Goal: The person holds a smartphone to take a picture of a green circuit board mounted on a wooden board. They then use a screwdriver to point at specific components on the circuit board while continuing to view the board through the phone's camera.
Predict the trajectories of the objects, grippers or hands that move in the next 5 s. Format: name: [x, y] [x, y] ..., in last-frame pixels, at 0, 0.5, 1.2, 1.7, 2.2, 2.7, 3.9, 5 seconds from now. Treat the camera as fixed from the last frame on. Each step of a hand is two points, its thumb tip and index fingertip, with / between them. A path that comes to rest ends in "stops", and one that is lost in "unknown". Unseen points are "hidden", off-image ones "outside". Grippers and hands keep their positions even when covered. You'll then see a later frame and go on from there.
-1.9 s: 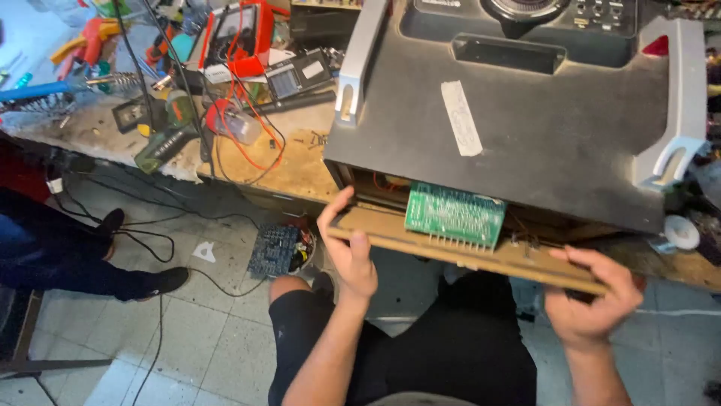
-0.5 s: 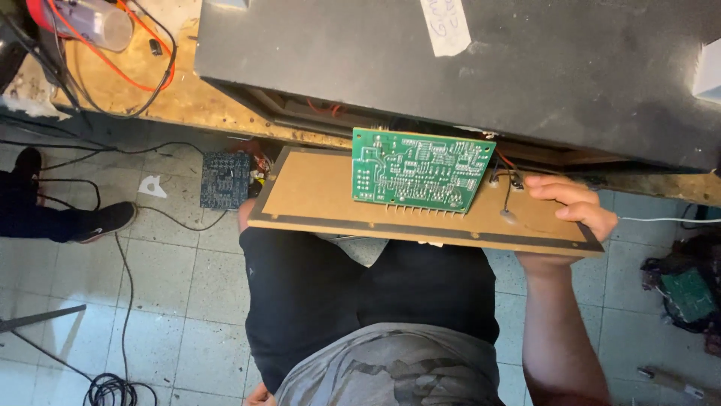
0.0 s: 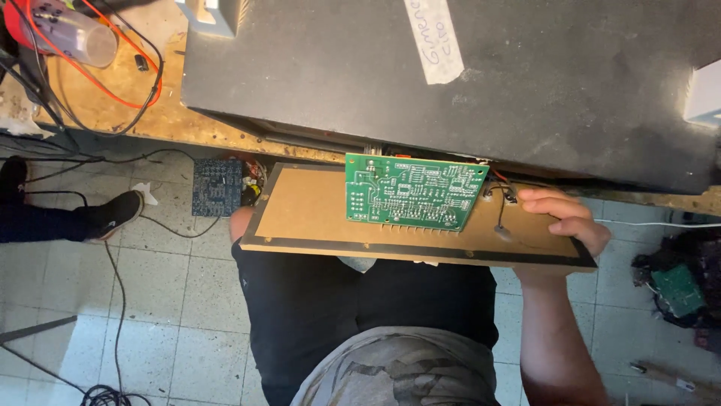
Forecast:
wooden panel with green circuit board: [415, 217] [413, 216] [453, 185] [453, 187] [448, 185] [447, 185] [442, 188] [440, 190]
black smartphone: hidden [229, 353] [307, 308] [314, 307] [321, 316] [322, 316] [319, 321] [317, 324]
right hand: [550, 233]/[550, 228] [559, 236]/[554, 225] [572, 224]/[539, 193] [569, 225]/[537, 196] [568, 224]/[536, 195] [560, 227]/[531, 198] [552, 231]/[525, 204] [549, 234]/[526, 208]

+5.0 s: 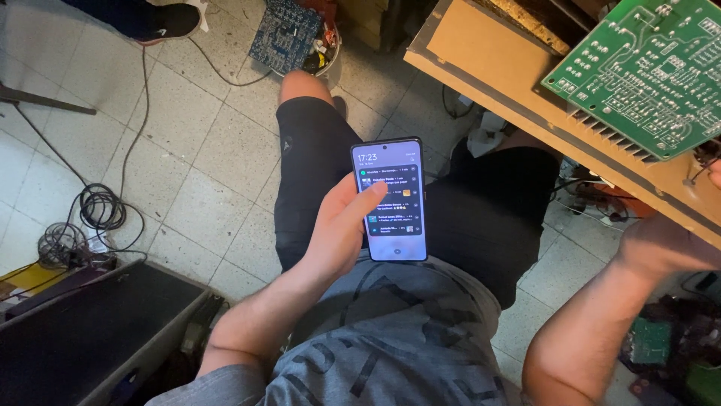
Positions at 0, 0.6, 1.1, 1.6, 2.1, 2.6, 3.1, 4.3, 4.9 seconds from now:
wooden panel with green circuit board: [606, 118] [605, 118] [607, 117] [607, 116] [607, 116] [606, 118] [604, 117] hidden [579, 126]
black smartphone: [391, 201] [389, 200] [390, 199] [390, 201] [398, 187] [397, 185] [399, 190] [399, 190] [458, 177]
left hand: [377, 184]/[387, 175] [388, 203]/[389, 181] [393, 215]/[390, 181] [351, 177]/[376, 169] [395, 238]/[393, 169] [381, 200]/[381, 168] [376, 204]/[383, 172] [385, 218]/[394, 170] [437, 258]/[444, 181]
right hand: outside/[707, 179] outside/[708, 181] outside/[708, 182] outside/[710, 185] outside/[711, 187] outside/[716, 189] outside/[718, 193] unknown

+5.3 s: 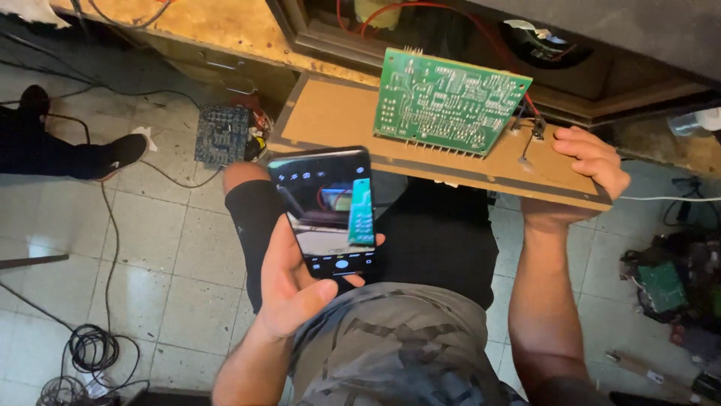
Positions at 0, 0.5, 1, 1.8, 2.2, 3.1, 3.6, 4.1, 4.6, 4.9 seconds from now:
wooden panel with green circuit board: [442, 141] [450, 139] [435, 141] [447, 127] [451, 119] [455, 100] [454, 94] [451, 128] [453, 104] [431, 120]
black smartphone: [329, 214] [309, 227] [308, 223] [314, 219] [321, 220] [258, 62] [265, 82] [280, 153] [289, 113] [297, 149]
left hand: [334, 282]/[329, 205] [315, 295]/[311, 214] [318, 296]/[310, 211] [321, 295]/[316, 208] [329, 295]/[324, 211] [347, 105]/[348, 92] [352, 99]/[352, 81] [343, 166]/[345, 144] [352, 131]/[348, 131] [353, 163]/[347, 164]
right hand: [587, 164]/[577, 166] [584, 158]/[585, 172] [532, 163]/[562, 172] [576, 154]/[589, 159] [577, 133]/[598, 146] [532, 129]/[598, 121] [530, 116]/[597, 107] [597, 136]/[588, 129] [582, 114]/[606, 111] [557, 137]/[588, 141]

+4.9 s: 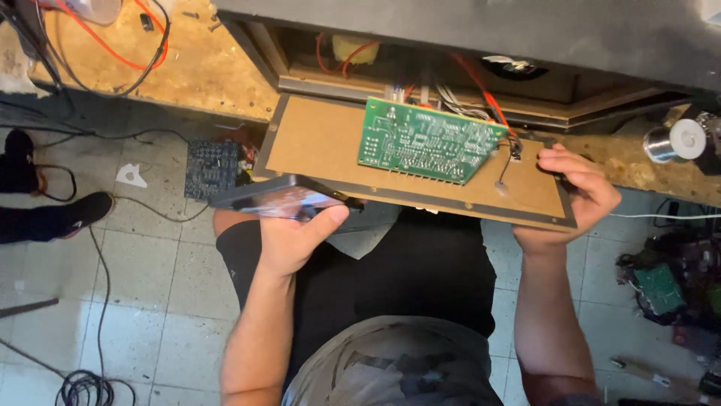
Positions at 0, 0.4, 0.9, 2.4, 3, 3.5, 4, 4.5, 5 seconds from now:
wooden panel with green circuit board: [417, 161] [408, 160] [406, 160] [372, 190] stops
black smartphone: [284, 200] [294, 201] [306, 230] [372, 281] [381, 280] stops
left hand: [341, 210]/[335, 210] [346, 225]/[341, 206] [325, 281]/[336, 230] [321, 277]/[376, 275] [320, 275]/[376, 272] [320, 271]/[375, 267] [321, 267]/[375, 264] [319, 271]/[373, 267] [318, 271]/[378, 275]
right hand: [542, 175]/[572, 180] [508, 185]/[550, 191] [471, 257]/[551, 208] [370, 315]/[384, 296] [356, 303]/[375, 282] [355, 290]/[376, 278] [353, 289]/[379, 270] [350, 295]/[377, 274] [356, 323]/[393, 285]

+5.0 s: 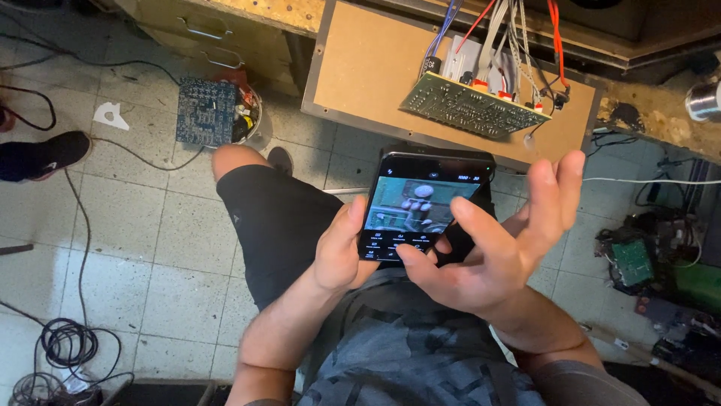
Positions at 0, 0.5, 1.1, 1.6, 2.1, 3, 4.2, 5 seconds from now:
wooden panel with green circuit board: [453, 92] [453, 92] [453, 92] [453, 92] [453, 92] [453, 92] [514, 57] [529, 38]
black smartphone: [424, 208] [424, 237] [424, 235] [424, 232] [424, 240] [416, 232] [480, 158] [489, 125]
left hand: [361, 199]/[422, 207] [360, 226]/[423, 232] [363, 224]/[420, 224] [362, 221]/[424, 226] [363, 230]/[424, 237] [355, 225]/[439, 228] [404, 144]/[502, 152] [405, 117]/[513, 133]
right hand: [409, 248]/[459, 207] [434, 275]/[495, 241] [425, 264]/[478, 237] [421, 257]/[473, 233] [419, 265]/[477, 244] [508, 277]/[537, 268] [574, 114]/[579, 104] [584, 99]/[592, 94]

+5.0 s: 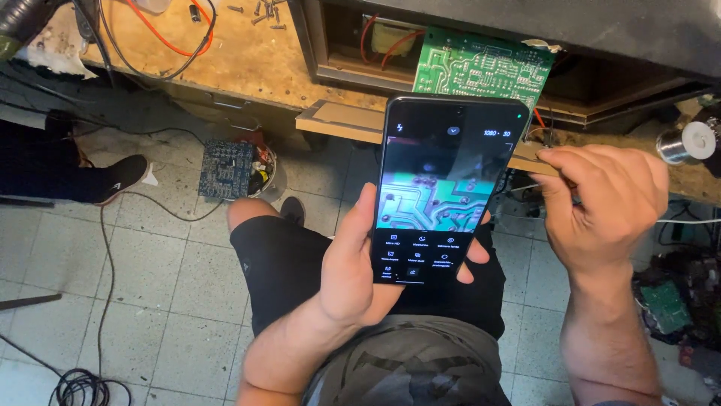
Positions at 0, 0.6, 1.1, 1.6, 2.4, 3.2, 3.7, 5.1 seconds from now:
wooden panel with green circuit board: [473, 118] [477, 108] [476, 103] [477, 103] [475, 103] [475, 101] [476, 101] [480, 96]
black smartphone: [444, 189] [449, 199] [441, 203] [446, 208] [443, 209] stops
left hand: [373, 186]/[468, 195] [376, 196]/[474, 214] [369, 200]/[470, 208] [374, 200]/[480, 211] [372, 199]/[476, 207] [372, 197]/[474, 197] [374, 197]/[474, 195] [369, 194]/[474, 203]
right hand: [536, 161]/[546, 155] [543, 165]/[552, 158] [545, 160]/[556, 156] [543, 158]/[554, 155] [541, 158]/[552, 156] [539, 161]/[551, 156] [539, 161]/[551, 158] [553, 151]/[559, 150]

